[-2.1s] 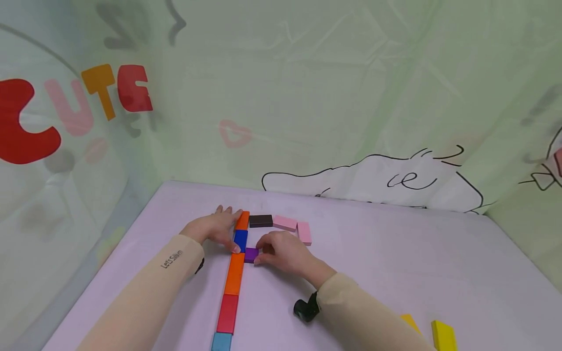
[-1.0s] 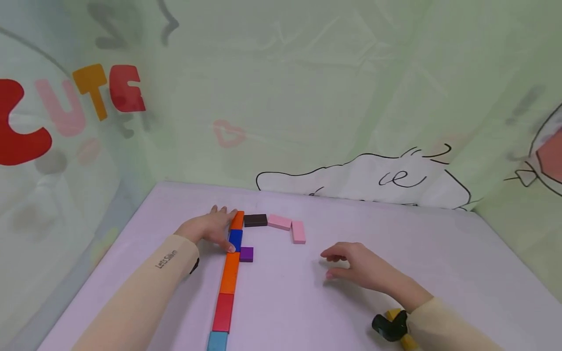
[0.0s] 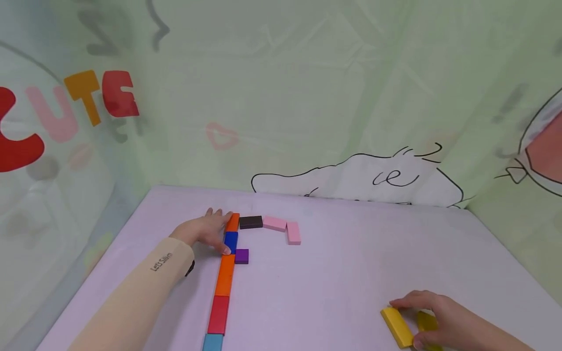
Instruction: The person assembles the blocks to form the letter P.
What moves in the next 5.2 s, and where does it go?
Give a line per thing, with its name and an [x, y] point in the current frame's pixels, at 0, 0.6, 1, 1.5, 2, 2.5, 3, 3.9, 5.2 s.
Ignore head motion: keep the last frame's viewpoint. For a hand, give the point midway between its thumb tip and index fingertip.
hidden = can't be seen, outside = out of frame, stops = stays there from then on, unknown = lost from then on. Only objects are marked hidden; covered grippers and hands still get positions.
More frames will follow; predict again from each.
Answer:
golden yellow rectangular block: [398, 327] [394, 315] [391, 308] [358, 284] [320, 269] [288, 262] [272, 259] [262, 259] [262, 259]
right hand: [410, 324] [411, 317] [412, 322] [380, 286] [342, 271] [312, 263] [295, 259] [285, 259] [284, 259]

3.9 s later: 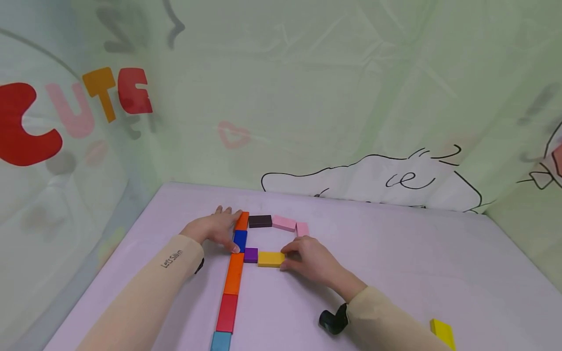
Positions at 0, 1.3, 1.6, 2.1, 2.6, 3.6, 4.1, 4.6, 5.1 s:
lemon yellow rectangular block: [443, 333] [443, 333] [443, 333] [443, 333] [443, 333] [445, 342] [445, 342] [419, 319] [372, 291]
right hand: [294, 260] [294, 260] [296, 260] [328, 269] [372, 283] [450, 332] [458, 342] [431, 322] [387, 295]

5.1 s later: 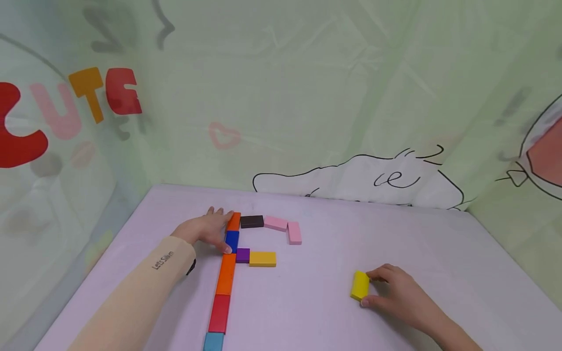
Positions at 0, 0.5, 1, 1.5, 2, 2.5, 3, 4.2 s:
lemon yellow rectangular block: [360, 286] [321, 268] [298, 257] [291, 254] stops
right hand: [375, 290] [337, 274] [314, 265] [306, 262] stops

